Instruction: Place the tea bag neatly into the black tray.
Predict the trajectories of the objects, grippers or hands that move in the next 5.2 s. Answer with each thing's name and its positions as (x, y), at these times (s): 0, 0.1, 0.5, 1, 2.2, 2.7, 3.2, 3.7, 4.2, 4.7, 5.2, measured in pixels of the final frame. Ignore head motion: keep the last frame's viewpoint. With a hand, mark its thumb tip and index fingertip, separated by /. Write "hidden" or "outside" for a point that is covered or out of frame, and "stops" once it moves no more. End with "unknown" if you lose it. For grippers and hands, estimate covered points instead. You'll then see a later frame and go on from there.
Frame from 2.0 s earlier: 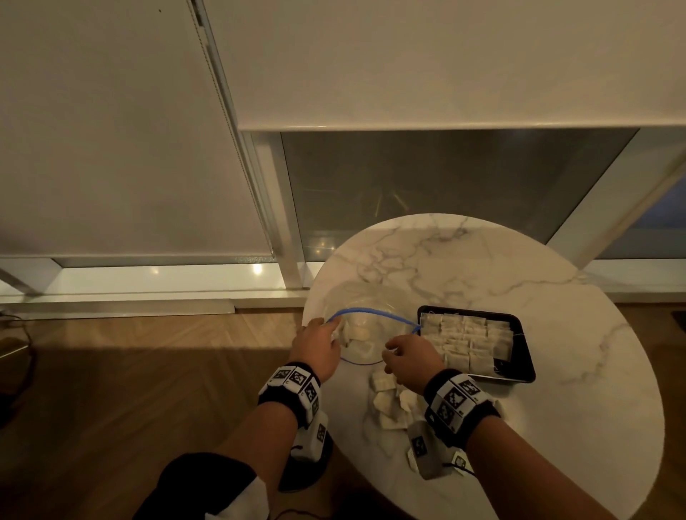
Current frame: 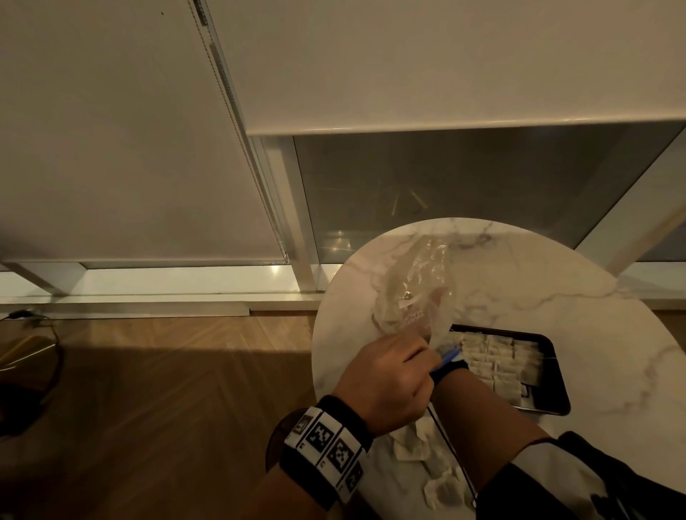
clear zip bag with blue seal: (416, 295) (418, 294) (424, 295) (416, 295) (391, 317) (377, 312) (367, 309) (371, 320) stops
white tea bag: hidden hidden hidden hidden (480, 393) (501, 401) (494, 399) (506, 399) (502, 409) (491, 437) (516, 452)
left hand: (426, 364)/(431, 367) (428, 367)/(435, 368) (437, 379)/(445, 379) (418, 350)/(421, 334) (341, 325)/(340, 331) (355, 355)/(343, 340) (407, 346)/(392, 323) (411, 363)/(394, 339) (468, 381)/(465, 376) (462, 408)/(461, 402) (411, 413)/(413, 414)

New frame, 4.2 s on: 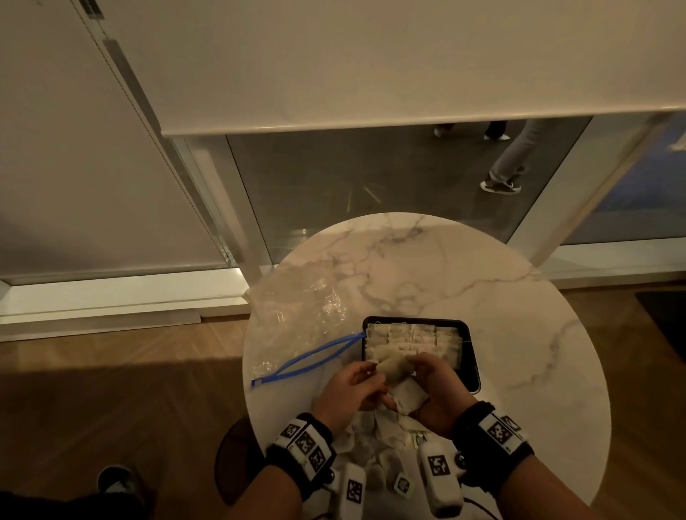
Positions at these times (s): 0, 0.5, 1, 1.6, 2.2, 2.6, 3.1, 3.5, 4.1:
white tea bag: (408, 395) (400, 423) (428, 433) (439, 401) (444, 365) (460, 349) (460, 349) (453, 350) (450, 350)
left hand: (380, 371)/(380, 366) (377, 397)/(378, 392) (335, 407)/(335, 408) (399, 393)/(401, 389) (436, 374)/(437, 370) (428, 374)/(427, 372) (419, 384)/(419, 385) stops
right hand: (405, 357)/(381, 360) (387, 400)/(372, 397) (434, 439)/(413, 415) (445, 415)/(439, 392) (454, 364)/(449, 361) (465, 345)/(463, 345) (464, 341)/(460, 340) (456, 350)/(451, 347) (451, 361)/(451, 356)

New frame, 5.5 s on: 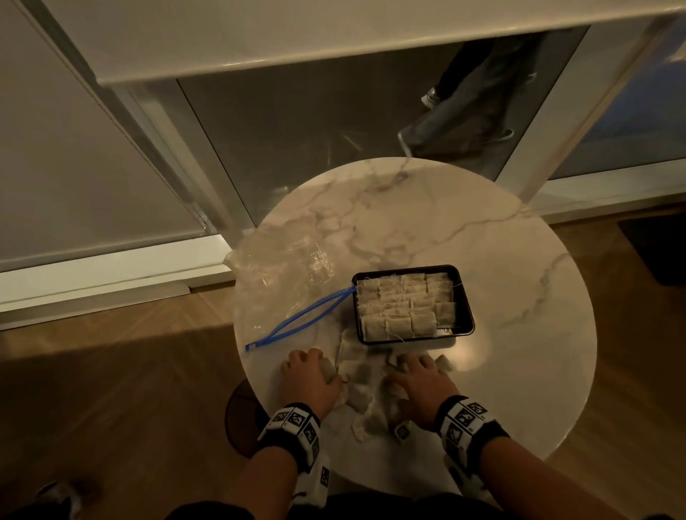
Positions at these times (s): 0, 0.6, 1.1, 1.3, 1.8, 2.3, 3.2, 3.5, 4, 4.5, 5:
white tea bag: hidden hidden (352, 345) (347, 345) (383, 335) (443, 324) (479, 311) (482, 308) (456, 306) (446, 309) (446, 310)
white tea bag with tag: hidden hidden hidden hidden (354, 380) (354, 380) (378, 370) (386, 366) (380, 350) (368, 358) (361, 363)
white tea bag: hidden (349, 340) (338, 332) (335, 329) (312, 343) (310, 348) stops
left hand: (341, 373)/(322, 354) (347, 352)/(342, 355) (340, 349)/(340, 353) (335, 347)/(334, 341) (308, 340)/(312, 342) (315, 348)/(309, 331) (408, 380)/(398, 364) (394, 366)/(395, 363) (371, 349)/(375, 349) (357, 358)/(359, 355) (349, 363)/(351, 359)
right hand: (398, 404)/(383, 372) (412, 387)/(410, 376) (350, 354)/(356, 341) (342, 353)/(344, 345) (382, 337)/(380, 331) (445, 331)/(451, 316) (484, 315)/(489, 310) (493, 311)/(493, 305) (462, 299)/(456, 295) (448, 305)/(447, 300) (445, 307)/(444, 304)

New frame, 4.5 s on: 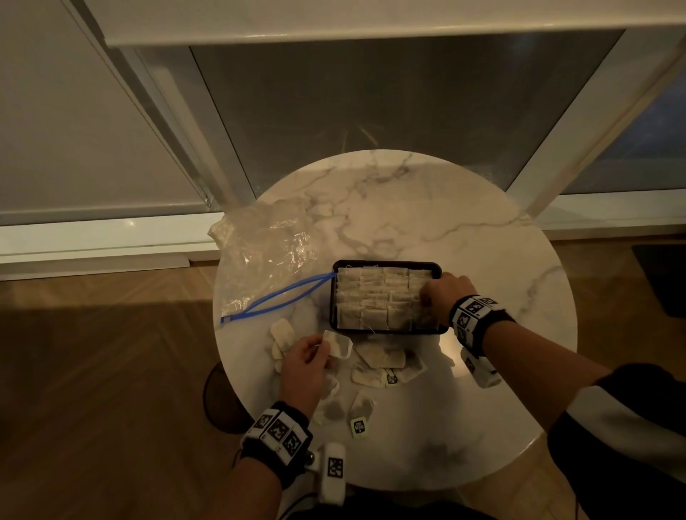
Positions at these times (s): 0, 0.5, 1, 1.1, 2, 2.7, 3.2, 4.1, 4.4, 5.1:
white tea bag with tag: (337, 344) (330, 348) (324, 346) (325, 345) (337, 325) (340, 303) (340, 295) (318, 268) (322, 270) (350, 310)
left hand: (324, 342)/(327, 340) (315, 346)/(318, 342) (309, 343)/(314, 340) (310, 341)/(313, 337) (331, 335)/(329, 331) (328, 291)/(332, 280) (339, 286)/(352, 289) (314, 253)/(317, 246) (313, 256)/(316, 249) (326, 316)/(325, 321)
right hand: (425, 301)/(426, 297) (422, 304)/(423, 301) (434, 317)/(433, 307) (431, 317)/(430, 308) (350, 329)/(353, 329) (350, 299)/(356, 303) (345, 282)/(346, 283) (326, 273)/(327, 273) (329, 284)/(329, 285) (353, 315)/(355, 315)

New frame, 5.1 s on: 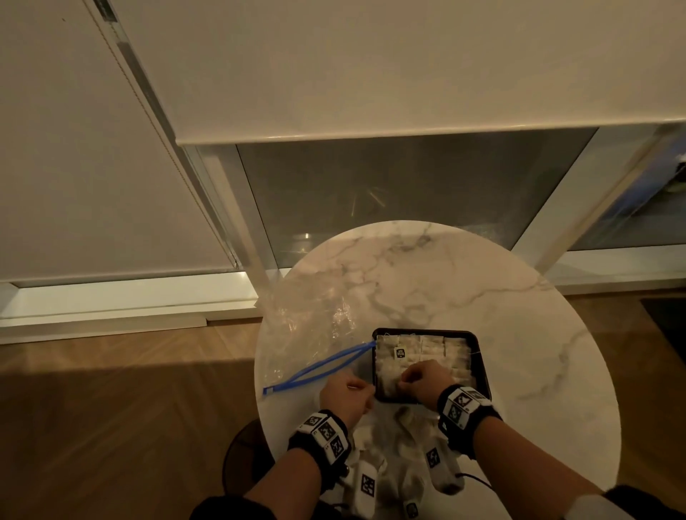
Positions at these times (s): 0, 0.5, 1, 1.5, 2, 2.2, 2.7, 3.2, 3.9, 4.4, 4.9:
white tea bag: (325, 404) (325, 404) (325, 404) (325, 404) (325, 404) (325, 404) (325, 404) (376, 414) (406, 400) (393, 414) (420, 404)
left hand: (372, 388)/(371, 392) (374, 394)/(373, 393) (373, 389)/(372, 386) (341, 382)/(343, 385) (308, 426)/(307, 426) (309, 428)/(307, 425) (319, 397)/(319, 404) (375, 409)/(374, 405) (360, 404)/(363, 395) (400, 411)/(401, 422) (422, 408)/(425, 418)
right hand: (397, 386)/(400, 386) (393, 391)/(391, 391) (394, 386)/(392, 384) (399, 380)/(400, 379) (385, 415)/(383, 414) (379, 424)/(377, 423) (408, 446)/(407, 445) (384, 416)/(385, 399) (406, 395)/(406, 399) (399, 409)/(398, 409) (427, 396)/(427, 399)

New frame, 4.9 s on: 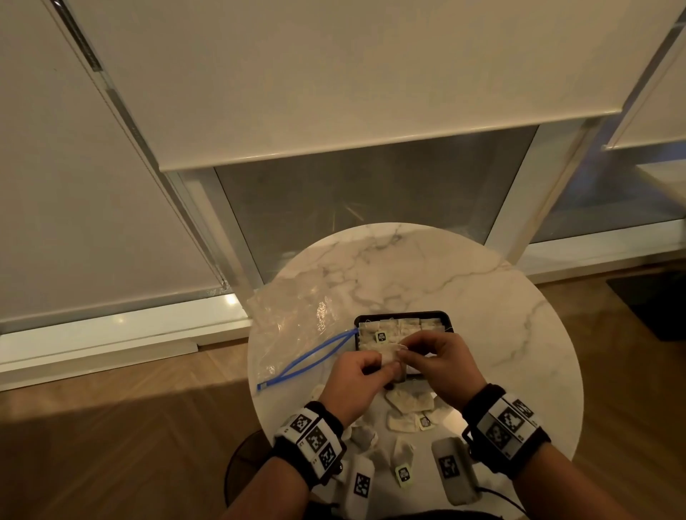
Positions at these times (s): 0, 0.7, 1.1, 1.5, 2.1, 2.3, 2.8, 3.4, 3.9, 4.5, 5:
white tea bag: (392, 358) (392, 345) (417, 343) (409, 351) (392, 363) (389, 364) (385, 363) (394, 364) (382, 369) stops
left hand: (396, 364)/(399, 373) (399, 348)/(389, 359) (363, 357)/(364, 358) (384, 386)/(378, 359) (384, 391)/(372, 365) (387, 391)/(375, 364) (384, 395)/(374, 366) (380, 385)/(374, 365) (330, 386)/(330, 387) (315, 396)/(306, 391) (321, 390)/(317, 396)
right hand: (399, 353)/(399, 354) (401, 359)/(404, 359) (423, 348)/(426, 349) (416, 357)/(417, 354) (403, 368)/(400, 365) (397, 372)/(397, 368) (394, 372)/(396, 367) (404, 353)/(405, 351) (432, 380)/(436, 386) (382, 412)/(382, 415) (377, 413)/(377, 416)

